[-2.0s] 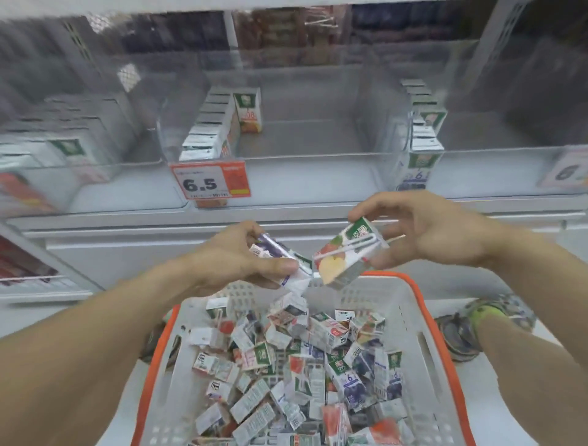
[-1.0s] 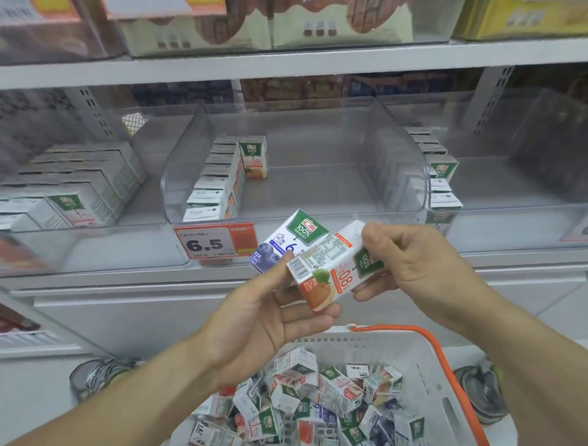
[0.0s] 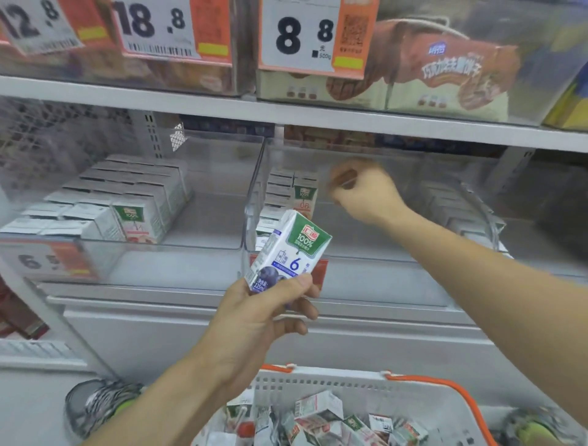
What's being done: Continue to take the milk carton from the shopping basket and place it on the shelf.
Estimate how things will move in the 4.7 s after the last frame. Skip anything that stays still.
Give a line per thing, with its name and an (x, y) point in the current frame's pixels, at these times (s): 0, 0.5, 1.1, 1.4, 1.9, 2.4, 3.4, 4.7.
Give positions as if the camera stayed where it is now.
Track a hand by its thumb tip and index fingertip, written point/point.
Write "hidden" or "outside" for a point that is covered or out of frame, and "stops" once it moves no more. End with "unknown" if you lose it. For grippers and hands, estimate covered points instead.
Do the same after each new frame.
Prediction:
purple grape juice carton: (288, 255) (534, 262) (496, 244) (512, 243) stops
purple grape juice carton: outside outside outside outside outside outside (371, 416) (513, 372)
purple grape juice carton: hidden hidden hidden hidden outside outside (474, 405) (524, 368)
left hand: (310, 285)/(314, 284) (476, 309)/(453, 243) (515, 287)/(490, 207) (513, 280)/(490, 209) outside outside (364, 424)/(370, 372) (551, 428)/(525, 338)
right hand: (327, 187)/(331, 181) (553, 289)/(547, 242) (492, 248)/(505, 223) (543, 232)/(550, 221) outside outside (481, 391)/(457, 349) (526, 402)/(512, 340)

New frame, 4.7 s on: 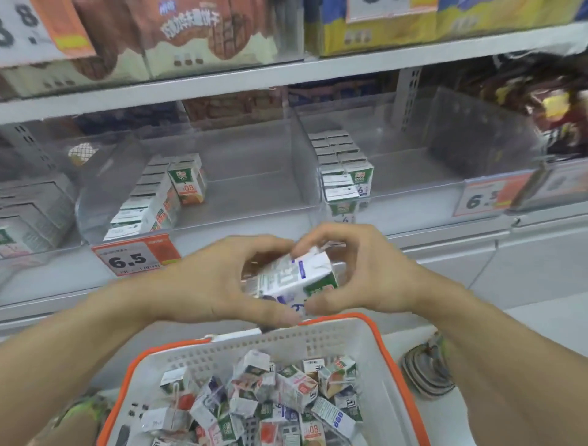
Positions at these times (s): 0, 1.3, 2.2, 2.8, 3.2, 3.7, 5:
purple grape juice carton: (276, 287) (368, 182) stops
purple grape juice carton: (303, 281) (374, 210) (381, 204) stops
orange juice carton: hidden hidden hidden (231, 402) (200, 348) (180, 303) outside
pink peach juice carton: hidden hidden (295, 379) (297, 404) (275, 322) (222, 286) outside
left hand: (300, 324)/(312, 256) (341, 210)/(308, 162) (258, 410)/(236, 394) (251, 405)/(238, 397) (182, 324)/(214, 325) (205, 276)/(219, 270) outside
right hand: (304, 309)/(296, 261) (370, 182)/(359, 174) (295, 392)/(304, 363) (301, 416)/(301, 372) (280, 347)/(268, 298) (206, 321)/(232, 285) outside

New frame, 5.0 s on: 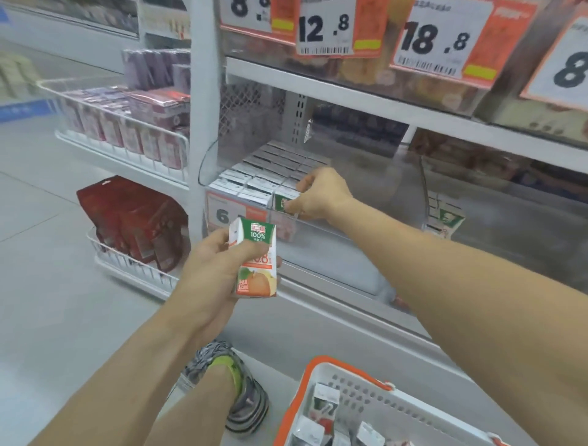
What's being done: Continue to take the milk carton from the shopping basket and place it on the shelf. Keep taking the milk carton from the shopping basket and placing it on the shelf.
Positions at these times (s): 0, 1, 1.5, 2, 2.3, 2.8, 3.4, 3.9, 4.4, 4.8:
orange juice carton: (254, 257) (477, 231) (444, 237) stops
pink peach juice carton: hidden hidden hidden hidden outside outside outside (520, 415) outside outside
left hand: (264, 250)/(264, 236) (465, 290)/(426, 212) (464, 284)/(426, 213) outside outside outside (481, 421)/outside outside/(576, 438) outside outside
right hand: (284, 208)/(300, 195) (480, 238)/(487, 217) (506, 228)/(516, 214) outside outside outside outside outside/(566, 423) outside outside

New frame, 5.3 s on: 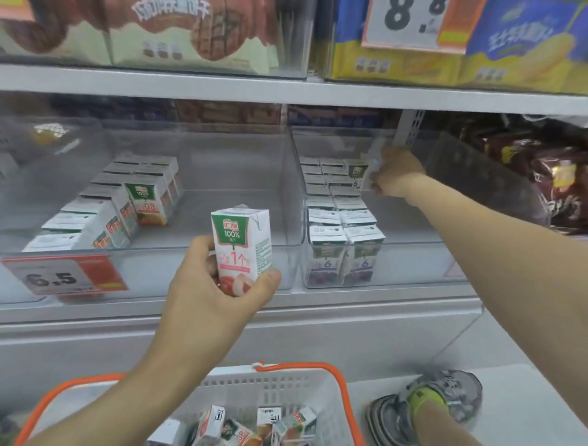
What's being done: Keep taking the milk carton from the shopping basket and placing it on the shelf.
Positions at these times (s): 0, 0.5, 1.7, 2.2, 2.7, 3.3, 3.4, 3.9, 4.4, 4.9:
pink peach juice carton: (242, 250) (217, 306) outside hidden hidden hidden hidden outside stops
orange juice carton: outside outside outside outside outside outside outside (87, 404) (82, 364) outside
pink peach juice carton: outside outside outside outside outside outside outside (209, 397) (169, 375) (35, 297)
left hand: (278, 271)/(247, 247) (215, 364)/(201, 301) outside outside outside outside outside outside/(125, 422) (78, 432)/(120, 363) outside
right hand: (375, 177)/(379, 162) (215, 325)/(246, 274) outside outside outside outside outside (166, 435)/(174, 388) (111, 385)/(149, 329) outside

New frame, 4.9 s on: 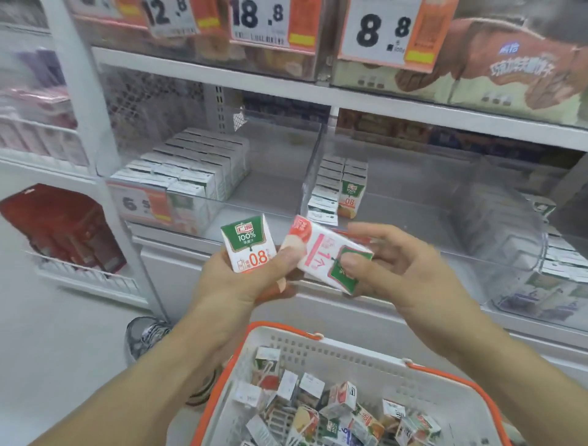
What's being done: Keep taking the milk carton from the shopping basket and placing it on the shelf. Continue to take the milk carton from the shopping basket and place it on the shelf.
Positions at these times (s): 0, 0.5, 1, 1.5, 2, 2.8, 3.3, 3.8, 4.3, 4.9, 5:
orange juice carton: (252, 253) (190, 241) (192, 232) (314, 223) (348, 204) stops
pink peach juice carton: (327, 256) (252, 162) stops
pink peach juice carton: hidden hidden hidden hidden hidden (268, 400) (279, 410) (349, 368) (377, 361) (361, 332) (363, 336)
pink peach juice carton: (311, 389) (311, 389) (311, 389) (311, 389) (311, 389) (311, 389) (314, 388) (419, 365) (425, 323) (411, 319) (414, 315)
left hand: (306, 258)/(287, 250) (207, 240)/(196, 228) (212, 251)/(202, 225) (312, 263)/(300, 208) (318, 239)/(302, 193) (258, 408)/(272, 372) (280, 408)/(273, 390) (350, 344)/(351, 357) (397, 318)/(385, 325) (375, 321)/(365, 323) (370, 317)/(381, 319)
right hand: (337, 269)/(343, 238) (246, 148)/(250, 138) (261, 151)/(253, 141) (332, 238)/(329, 206) (349, 203)/(366, 180) (345, 422)/(342, 406) (315, 394)/(318, 373) (433, 348)/(424, 346) (460, 312)/(436, 310) (442, 306)/(427, 303) (446, 300)/(423, 298)

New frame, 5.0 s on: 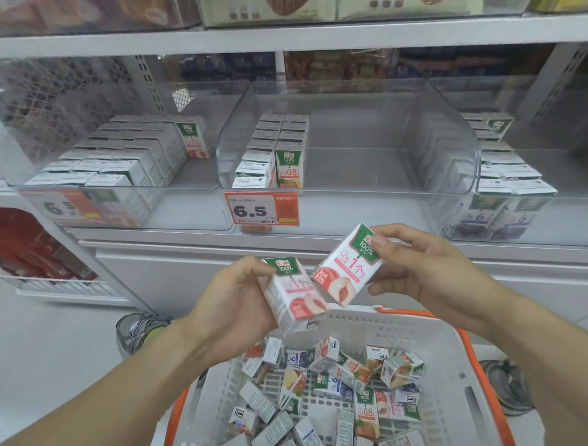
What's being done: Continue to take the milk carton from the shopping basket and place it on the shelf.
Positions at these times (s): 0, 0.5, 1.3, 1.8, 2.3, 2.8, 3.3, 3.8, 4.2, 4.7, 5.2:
pink peach juice carton: (292, 294) (279, 322) (182, 336) (120, 160) (174, 134) (165, 126) (164, 137) hidden hidden hidden hidden
pink peach juice carton: (348, 264) (309, 302) (198, 294) (127, 154) (183, 157) (173, 154) (178, 156) stops
pink peach juice carton: (243, 420) (243, 420) (243, 420) (243, 420) (243, 420) (243, 420) (243, 420) (249, 409) (254, 399) (303, 299) (338, 261)
purple grape juice carton: (308, 433) (308, 433) (308, 433) (308, 433) (308, 433) (308, 433) (308, 433) (309, 442) (310, 418) (386, 309) (390, 287)
left hand: (288, 274)/(316, 275) (279, 250)/(310, 294) (178, 293)/(211, 239) (111, 200)/(94, 172) (152, 206)/(124, 186) (152, 205)/(124, 185) (254, 353)/(255, 335) (257, 419)/(247, 395) (261, 410)/(256, 368) (286, 274)/(300, 281) (323, 258)/(344, 266)
right hand: (374, 243)/(358, 245) (319, 267)/(307, 278) (195, 283)/(165, 269) (135, 160)/(120, 120) (179, 158)/(165, 114) (165, 147)/(171, 112) (302, 344)/(296, 345) outside/(320, 426) (305, 439)/(318, 418) (394, 325)/(383, 305) (394, 287)/(369, 261)

